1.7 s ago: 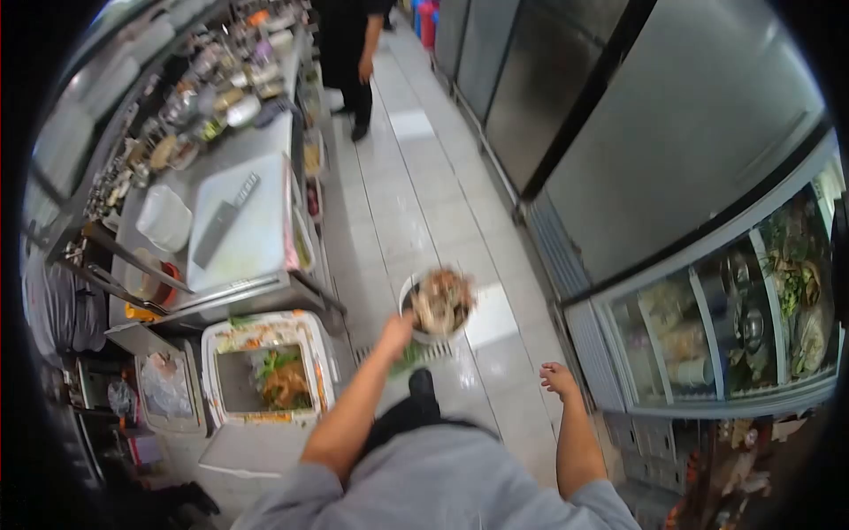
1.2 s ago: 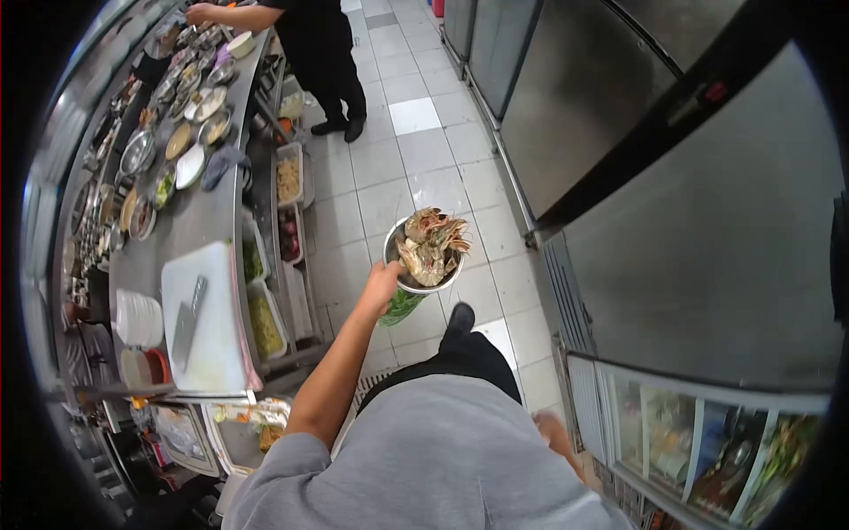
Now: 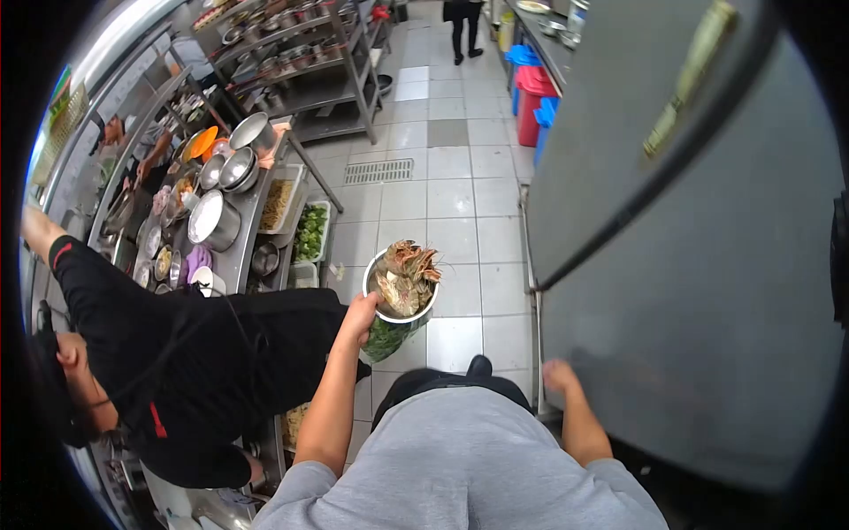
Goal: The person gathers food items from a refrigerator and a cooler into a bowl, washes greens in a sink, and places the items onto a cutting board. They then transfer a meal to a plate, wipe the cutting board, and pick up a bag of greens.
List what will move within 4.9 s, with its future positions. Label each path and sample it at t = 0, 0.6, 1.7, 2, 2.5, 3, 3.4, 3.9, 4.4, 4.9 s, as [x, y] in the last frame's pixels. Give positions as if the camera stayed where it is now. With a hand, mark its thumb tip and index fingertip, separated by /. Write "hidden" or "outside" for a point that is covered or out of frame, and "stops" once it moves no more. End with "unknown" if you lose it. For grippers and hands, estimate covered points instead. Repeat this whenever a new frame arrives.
small steel bowl: [401, 285] [419, 113] [403, 1] outside outside outside stops
plastic bag of greens: [387, 337] [403, 159] [400, 20] outside outside outside stops
bunch of raw prawns: [406, 278] [424, 112] [404, 1] outside outside outside outside stops
left hand: [380, 296]/[386, 297] [404, 110]/[407, 116] outside/[398, 1] outside outside outside outside outside stops
right hand: [542, 375]/[546, 376] [523, 194]/[523, 199] [499, 53]/[498, 54] [489, 29]/[490, 29] outside outside outside outside outside outside

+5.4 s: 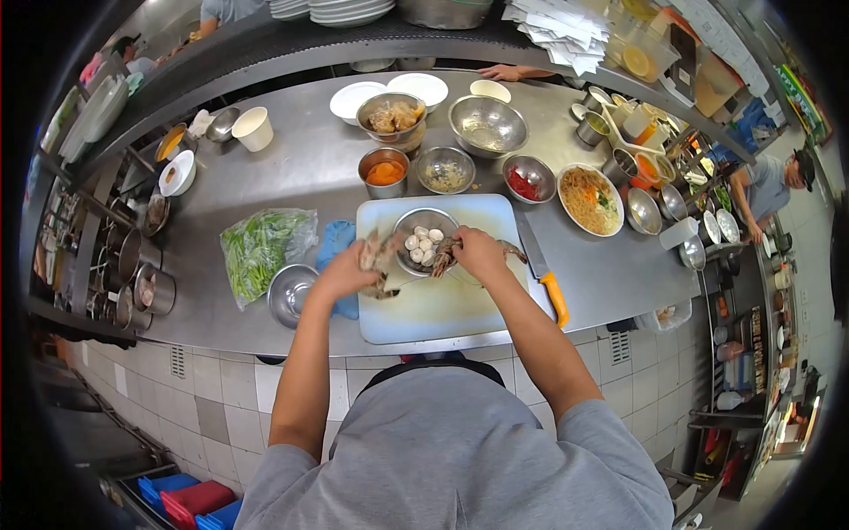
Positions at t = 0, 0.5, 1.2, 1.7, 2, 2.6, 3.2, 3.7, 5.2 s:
small steel bowl: [426, 241] [426, 241] [441, 239] [593, 288] [672, 296] [728, 289] [652, 187] [574, 152] [558, 109]
large raw prawn: [446, 256] [460, 241] [501, 255] [526, 264] stops
bunch of raw prawns: [379, 261] [398, 282] stops
white plate of noodles and vegetables: [590, 200] [590, 200] [590, 200] [590, 200] [590, 200] [590, 200] [596, 215] [605, 240] [669, 327]
left hand: [379, 272]/[374, 249] [393, 270]/[377, 247] [414, 241]/[409, 241] [589, 278]/[584, 278] [675, 287]/[670, 288] [618, 245]/[610, 250] [590, 235]/[580, 226] [593, 260]/[584, 252] [633, 316]/[636, 312]
right hand: [457, 248]/[459, 237] [489, 232]/[489, 223] [431, 257]/[445, 223] [572, 310]/[584, 281] [660, 308]/[667, 290] [732, 289]/[730, 285] [669, 205]/[663, 185] [589, 165]/[585, 148] [651, 358]/[651, 349]

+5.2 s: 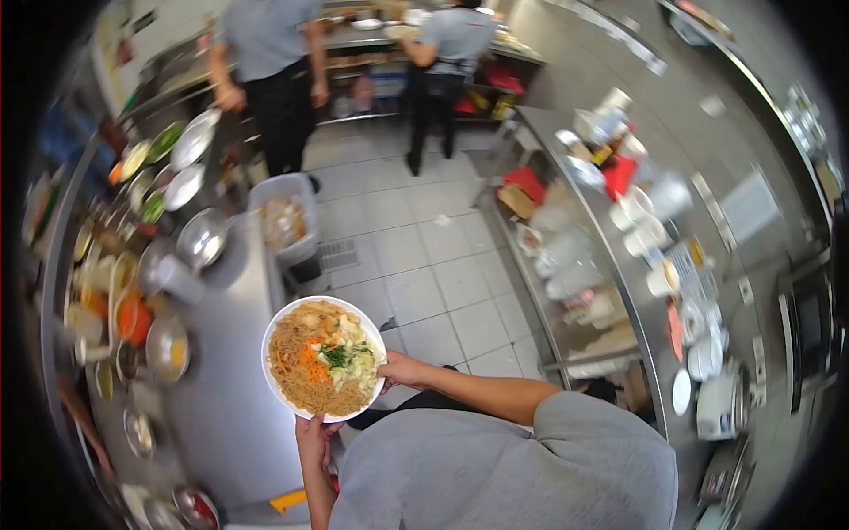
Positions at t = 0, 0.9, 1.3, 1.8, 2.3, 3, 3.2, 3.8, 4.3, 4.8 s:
white plate of noodles and vegetables: [325, 359] [665, 313] [671, 310] hidden hidden hidden hidden hidden hidden hidden
left hand: [319, 414]/[312, 397] [449, 357]/[439, 351] [430, 366]/[419, 363] [388, 471]/[377, 467] [421, 520]/[415, 517] outside outside outside outside outside
right hand: [372, 376]/[359, 364] [650, 337]/[648, 333] [616, 313]/[612, 315] [432, 315]/[419, 308] [358, 374]/[348, 372] [340, 367]/[332, 367] [347, 409]/[337, 404] [382, 449]/[372, 442] [339, 416]/[331, 408] [336, 241]/[328, 236]

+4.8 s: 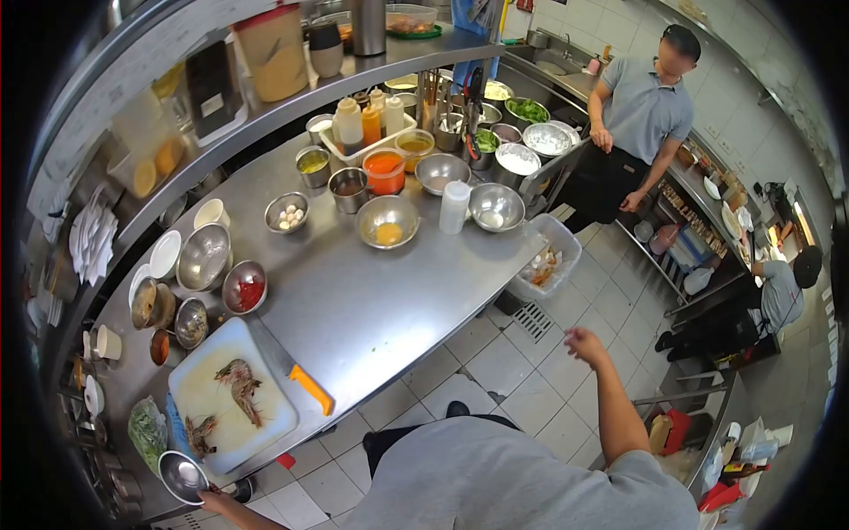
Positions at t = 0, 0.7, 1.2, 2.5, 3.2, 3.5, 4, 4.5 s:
shallow steel bowl: [183, 477] [411, 285] [470, 280] [512, 155] [511, 172] [508, 185] [509, 188] [539, 190]
handful of lettuce leaves: hidden [483, 133] hidden [519, 121] [513, 171] [511, 184] [513, 188] [542, 191]
pale lettuce leaf: hidden hidden hidden hidden hidden hidden [493, 127] [550, 166]
left hand: [197, 485]/[200, 484] [390, 299]/[382, 285] [470, 293]/[453, 289] [512, 161]/[503, 157] [515, 180]/[498, 171] [514, 194]/[494, 185] [516, 199]/[497, 191] [540, 199]/[528, 189]
right hand: [565, 341]/[564, 332] [495, 143]/[488, 129] [474, 146]/[473, 135] [523, 110]/[513, 110] [494, 133]/[492, 129] [486, 135]/[484, 136] [496, 117]/[492, 112] [559, 148]/[551, 144]

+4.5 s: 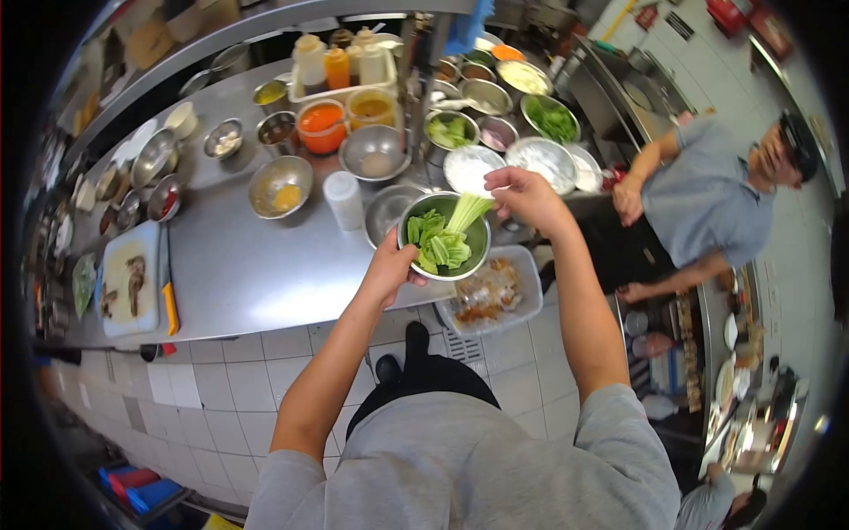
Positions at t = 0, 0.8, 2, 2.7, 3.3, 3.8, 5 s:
shallow steel bowl: [444, 236] [636, 386] [709, 312] [721, 254] [701, 182] [671, 101] [658, 86]
handful of lettuce leaves: [436, 241] [642, 387] [721, 311] [719, 255] [701, 182] [669, 103] [658, 86]
pale lettuce leaf: [467, 212] [655, 383] hidden hidden hidden hidden hidden
left hand: [417, 253]/[419, 228] [626, 386]/[630, 372] [708, 306]/[707, 300] [719, 245]/[715, 241] [696, 171]/[695, 169] [667, 101]/[665, 100] [654, 84]/[653, 83]
right hand: [496, 192]/[491, 178] [649, 389]/[656, 383] [733, 321]/[734, 315] [729, 261]/[723, 259] [716, 219]/[713, 217] [709, 180]/[706, 178] [659, 87]/[661, 83]

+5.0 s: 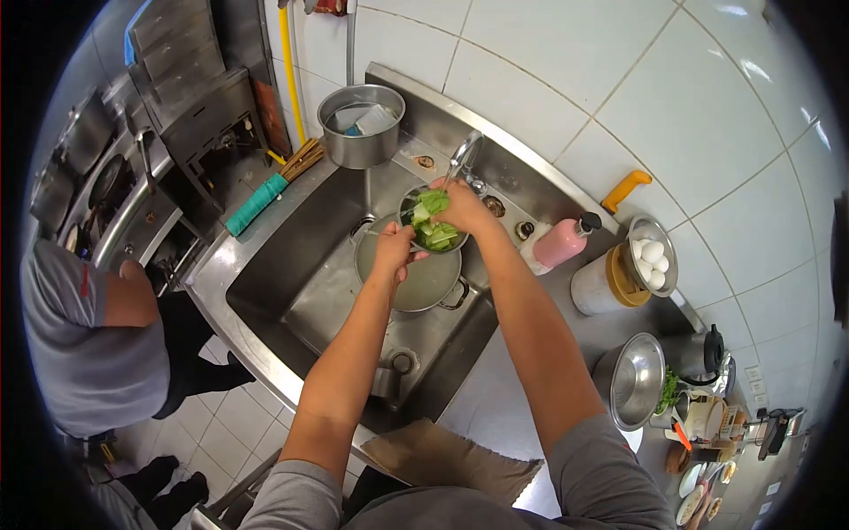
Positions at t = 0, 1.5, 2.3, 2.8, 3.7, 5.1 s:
shallow steel bowl: [432, 220] [428, 208] [435, 215] [448, 223] [428, 223] outside
handful of lettuce leaves: [431, 220] [410, 220] [427, 224] [437, 226] [426, 227] outside
left hand: [414, 231]/[412, 230] [404, 224]/[402, 219] [413, 213]/[410, 214] [428, 236]/[429, 235] [405, 235]/[404, 233] outside
right hand: [437, 219]/[435, 189] [413, 216]/[413, 204] [413, 222]/[410, 216] [429, 225]/[427, 221] [454, 188]/[454, 183] outside

